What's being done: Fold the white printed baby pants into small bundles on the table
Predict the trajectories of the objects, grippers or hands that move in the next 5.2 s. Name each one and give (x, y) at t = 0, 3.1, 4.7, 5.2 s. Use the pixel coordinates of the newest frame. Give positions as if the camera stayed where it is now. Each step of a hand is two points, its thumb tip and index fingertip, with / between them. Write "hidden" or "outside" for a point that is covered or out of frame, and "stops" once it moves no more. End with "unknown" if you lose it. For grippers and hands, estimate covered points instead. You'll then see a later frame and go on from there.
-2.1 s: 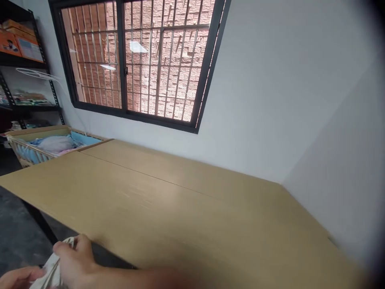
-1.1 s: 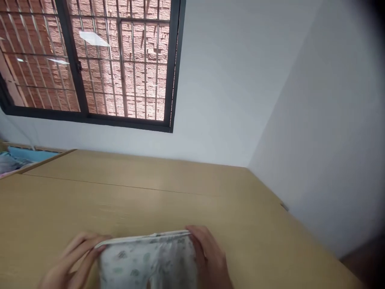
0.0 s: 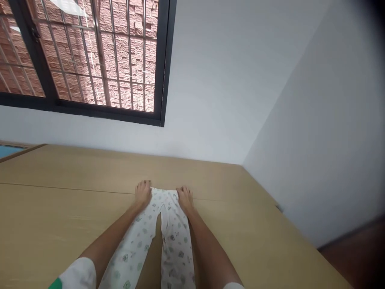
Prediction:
left hand: (152, 188)/(150, 184) (128, 283)/(139, 281) (148, 273)/(156, 258) unknown
right hand: (176, 194)/(177, 193) (150, 233)/(149, 216) (143, 261)/(133, 242) (144, 241)/(140, 223)

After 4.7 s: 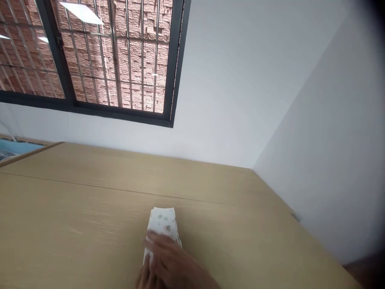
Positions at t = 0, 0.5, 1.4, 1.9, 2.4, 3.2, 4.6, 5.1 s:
white printed baby pants: (162, 237) (162, 238) (164, 227) (164, 219) (164, 215) (164, 220) (164, 223) (166, 227)
right hand: (155, 260)/(146, 240) (155, 241)/(150, 222) (180, 242)/(174, 238) (175, 211)/(173, 215) (161, 219)/(158, 206) (163, 227)/(170, 207) (168, 223)/(165, 209) (162, 235)/(155, 222)

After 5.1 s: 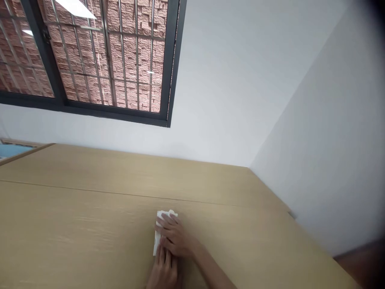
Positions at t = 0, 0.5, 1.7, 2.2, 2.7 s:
white printed baby pants: hidden hidden outside outside (154, 256)
left hand: (180, 267)/(175, 250) (165, 236)/(164, 237) unknown
right hand: (161, 240)/(153, 227) (179, 212)/(177, 199) outside unknown

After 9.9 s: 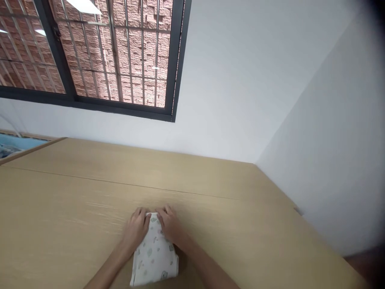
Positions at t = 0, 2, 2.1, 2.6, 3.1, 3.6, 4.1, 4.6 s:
white printed baby pants: (155, 251) (154, 237) (154, 235) (159, 222) (156, 223) stops
left hand: (149, 213)/(149, 216) (146, 266)/(148, 254) (146, 262)/(149, 245) (149, 214)/(147, 214) (144, 216)/(145, 219) (146, 220)/(148, 204) (151, 226)/(150, 210) (148, 237)/(153, 216)

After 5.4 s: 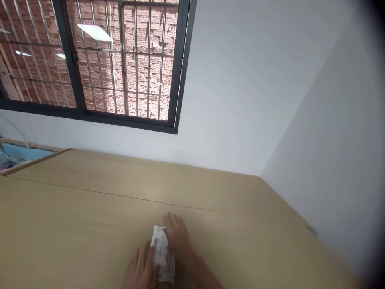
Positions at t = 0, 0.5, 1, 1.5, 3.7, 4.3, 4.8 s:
white printed baby pants: (162, 254) (161, 244) (161, 252) (163, 255) hidden hidden hidden
white printed baby pants: hidden hidden hidden hidden outside (174, 245) (173, 244)
right hand: (165, 233)/(160, 223) (152, 268)/(141, 259) (165, 233)/(162, 221) (164, 239)/(166, 237) (195, 237)/(197, 235) (189, 208)/(190, 207) (190, 206)/(187, 204)

